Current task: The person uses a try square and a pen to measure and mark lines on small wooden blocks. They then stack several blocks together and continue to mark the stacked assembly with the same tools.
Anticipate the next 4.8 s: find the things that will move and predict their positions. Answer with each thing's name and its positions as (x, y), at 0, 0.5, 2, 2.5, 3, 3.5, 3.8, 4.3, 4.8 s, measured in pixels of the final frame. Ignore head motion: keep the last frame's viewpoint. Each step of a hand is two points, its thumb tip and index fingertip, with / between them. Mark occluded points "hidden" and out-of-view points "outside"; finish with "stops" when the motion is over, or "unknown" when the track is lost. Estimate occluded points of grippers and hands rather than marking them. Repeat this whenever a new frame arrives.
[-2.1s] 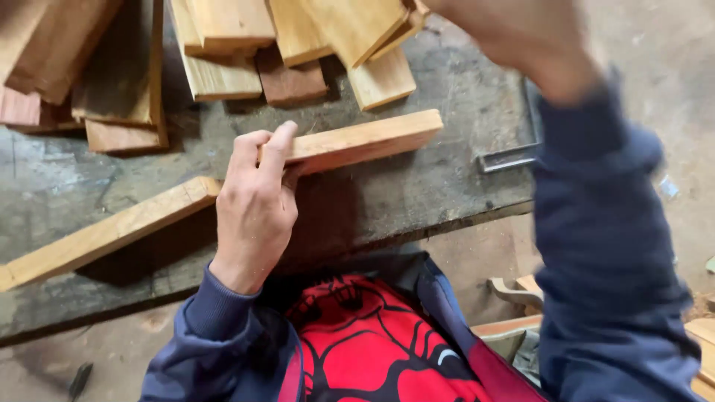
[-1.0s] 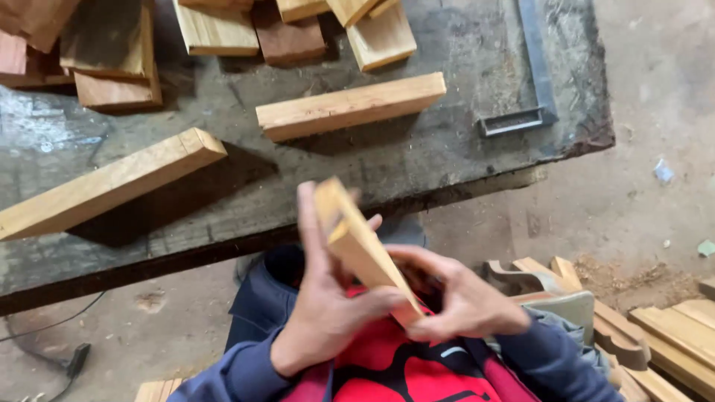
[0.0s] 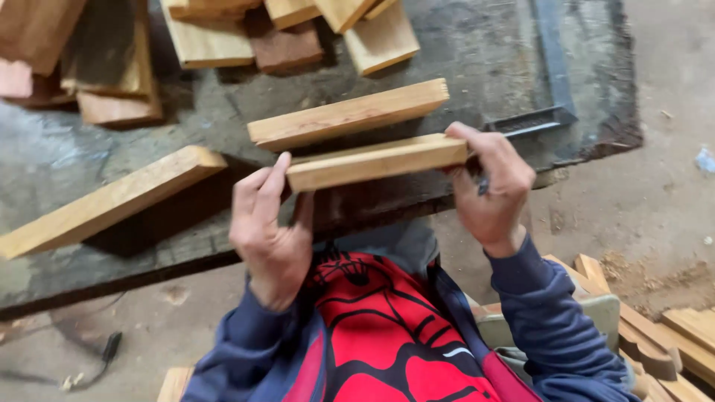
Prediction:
pinkish wooden block with dark specks: (349, 114) (349, 114) (349, 114) (349, 114) (365, 105) (377, 85) stops
pale wooden block: (378, 163) (400, 159) (369, 205) (361, 137) (371, 128) (382, 113) stops
wooden block with white patch: (346, 11) (346, 11) (346, 11) (346, 11) (346, 11) (346, 11) (346, 11) outside outside
pen: (484, 185) (542, 116) (476, 234) (465, 179) (455, 135) (445, 39) outside outside hidden
left hand: (309, 185)/(285, 158) (313, 187)/(300, 167) (338, 242)/(282, 222) (304, 162)/(252, 123) (314, 159)/(261, 121) (308, 146)/(237, 102) (250, 56)/outside outside outside
right hand: (440, 150)/(452, 129) (469, 148)/(496, 129) (432, 225)/(420, 195) (421, 130)/(461, 60) (458, 128)/(441, 73) (447, 123)/(485, 27) (366, 21)/outside outside outside

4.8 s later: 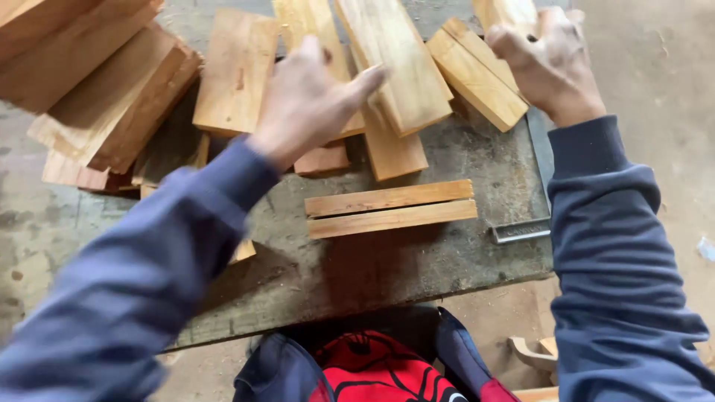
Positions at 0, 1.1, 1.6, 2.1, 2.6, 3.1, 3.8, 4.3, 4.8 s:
yellowish streaked wooden block: (393, 58) (127, 248) (242, 305) (397, 371) (450, 350) (396, 268) (401, 240) (404, 229) (409, 227)
orange-brown wooden block: (393, 147) (400, 32) (511, 216) outside (475, 356) (411, 289) (405, 261) (406, 249) (413, 247)
wooden block with white patch: (505, 16) (486, 47) stops
pen: hidden hidden hidden outside outside (491, 298) (488, 271) (485, 264) (487, 247)
left hand: (384, 68)/(320, 43) (138, 282)/(140, 236) (266, 328)/(243, 258) (368, 358)/(406, 338) outside/(440, 367) (353, 306)/(313, 262) (339, 284)/(320, 255) (336, 272)/(317, 243) (367, 283)/(304, 219)
right hand: (498, 29)/(528, 44) (422, 80)/(444, 101) unknown

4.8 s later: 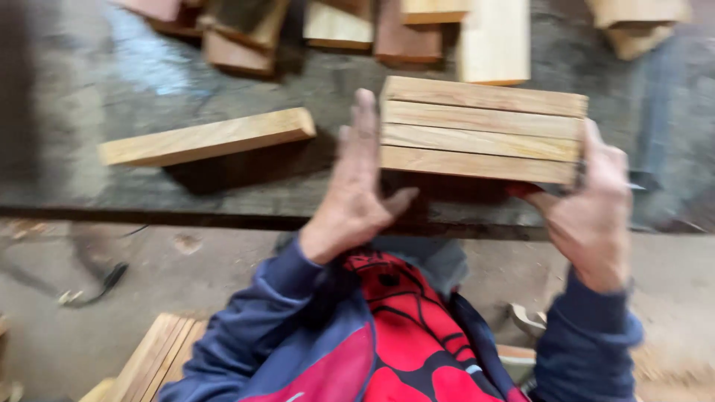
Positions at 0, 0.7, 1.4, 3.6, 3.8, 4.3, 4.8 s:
yellowish streaked wooden block: (480, 142) (465, 147) (478, 144) stops
orange-brown wooden block: (478, 165) (463, 169) (475, 166) stops
wooden block with pen lines near its ends: (207, 138) (207, 138) (207, 138) (207, 138) (220, 141) (332, 260) (517, 275)
pen: (564, 180) (577, 153) (576, 160) hidden hidden hidden hidden
left hand: (418, 194)/(371, 103) (416, 173)/(390, 94) (415, 174)/(377, 90) (137, 183)/(21, 149) (142, 170)/(127, 144) (261, 260)/(303, 245) (442, 301)/(461, 270)
right hand: (509, 189)/(574, 111) (516, 183)/(588, 99) (513, 187)/(551, 137) (511, 251)/(526, 233) (393, 244)/(407, 217) (352, 346)/(364, 252) (506, 309)/(497, 253)

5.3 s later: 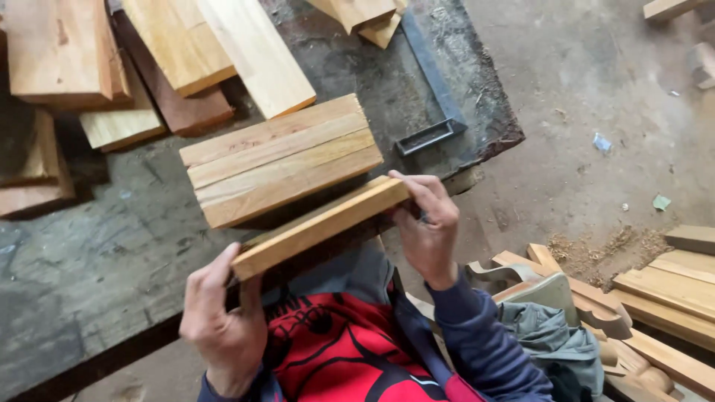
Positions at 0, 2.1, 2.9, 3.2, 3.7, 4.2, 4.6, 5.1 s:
pinkish wooden block with dark specks: (270, 130) (270, 130) (255, 134) (255, 132) (254, 131) (248, 129) (260, 123) (274, 124)
pale wooden block: (277, 150) (277, 150) (261, 153) (262, 151) (261, 149) (256, 148) (267, 142) (282, 141)
yellowish streaked wooden block: (284, 168) (284, 168) (258, 174) (260, 171) (263, 167) (262, 165) (275, 161) (288, 159)
orange-brown wooden block: (293, 189) (293, 189) (264, 190) (266, 189) (269, 185) (269, 184) (282, 178) (294, 177)
wooden block with pen lines near its ends: (321, 227) (307, 208) (269, 211) (271, 209) (275, 204) (278, 202) (291, 195) (302, 195)
pen: hidden hidden (384, 163) (370, 152) (372, 148) (371, 147) (433, 144) (394, 175)
right hand: (393, 205)/(394, 173) (380, 198)/(385, 171) (353, 147)/(360, 120) (340, 137)/(347, 109) (342, 134)/(350, 107) (348, 132)/(349, 106) (411, 120)/(405, 94) (386, 155)/(370, 119)

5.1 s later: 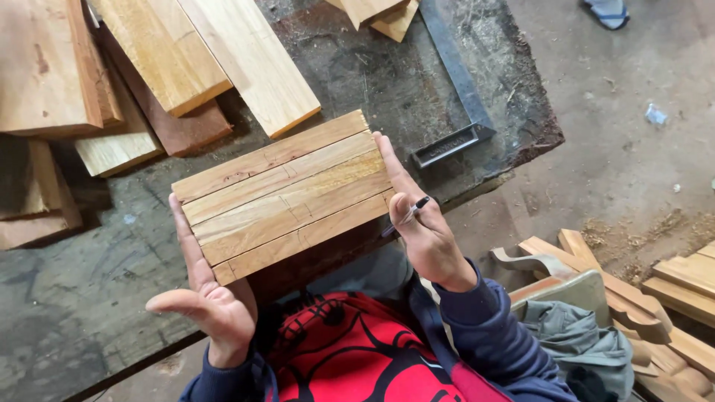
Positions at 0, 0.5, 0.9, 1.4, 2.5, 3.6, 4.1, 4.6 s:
pinkish wooden block with dark specks: (270, 156) (259, 164) (263, 160) (270, 159) (293, 150) (293, 150) (282, 155) (310, 152)
pale wooden block: (279, 178) (262, 188) (274, 180) (279, 178) (297, 171) (297, 171) (290, 176) (317, 173)
yellowish streaked wooden block: (287, 198) (276, 207) (288, 198) (290, 197) (302, 191) (302, 191) (298, 196) (324, 192)
orange-brown wooden block: (295, 218) (285, 226) (297, 217) (301, 215) (309, 211) (309, 211) (307, 214) (332, 208)
wooden block with pen lines near its ends: (304, 238) (294, 247) (305, 237) (312, 235) (319, 230) (319, 230) (319, 234) (341, 227)
metal try square: (469, 98) (469, 98) (469, 98) (469, 98) (466, 104) (388, 155) stops
pen: (409, 214) (402, 195) (385, 164) (378, 158) hidden (448, 244) (446, 240) (446, 236)
left hand: (146, 307)/(169, 197) (127, 328)/(150, 207) (253, 294)/(122, 192) (245, 275)/(178, 193) (348, 253)/(265, 142) (346, 246)/(283, 127) (223, 191)/(227, 170) (296, 202)/(203, 138)
right hand: (399, 201)/(382, 140) (384, 181)/(366, 133) (397, 258)/(358, 95) (379, 224)/(342, 117) (452, 130)/(489, 123) (416, 224)/(423, 182) (414, 222)/(421, 178) (411, 220)/(418, 176)

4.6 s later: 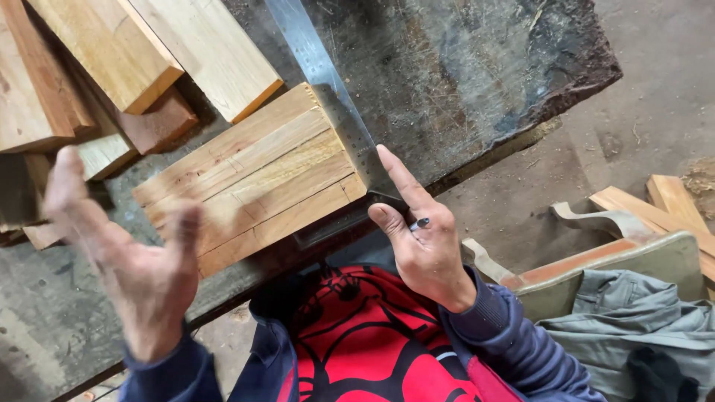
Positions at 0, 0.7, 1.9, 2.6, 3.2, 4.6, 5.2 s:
pinkish wooden block with dark specks: (223, 145) (253, 126) (200, 132) (210, 135) (201, 142) (227, 130) (238, 123)
pale wooden block: (238, 168) (260, 146) (210, 153) (220, 157) (213, 162) (233, 150) (242, 143)
yellowish streaked wooden block: (250, 189) (268, 166) (219, 171) (230, 177) (225, 182) (241, 171) (250, 163)
orange-brown wooden block: (263, 207) (276, 187) (227, 187) (240, 194) (233, 203) (250, 191) (259, 183)
wooden block with pen lines near its ends: (276, 227) (285, 216) (235, 206) (249, 212) (238, 223) (265, 211) (277, 201)
metal try square: (349, 123) (365, 110) (266, 83) (272, 63) (227, 107) (313, 71) (338, 71)
pen: (419, 224) (422, 215) (415, 216) (411, 213) (406, 215) (414, 210) (413, 215)
left hand: (198, 211)/(88, 149) (313, 228)/(238, 115) (202, 193)/(109, 107) (161, 190)/(134, 151) (38, 219)/(132, 171) (347, 211)/(245, 103) (352, 204)/(255, 96)
right hand: (374, 208)/(385, 152) (380, 199)/(387, 146) (372, 196)/(390, 146) (369, 199)/(384, 146) (372, 192)/(383, 141) (369, 202)/(382, 147) (377, 198)/(379, 146)

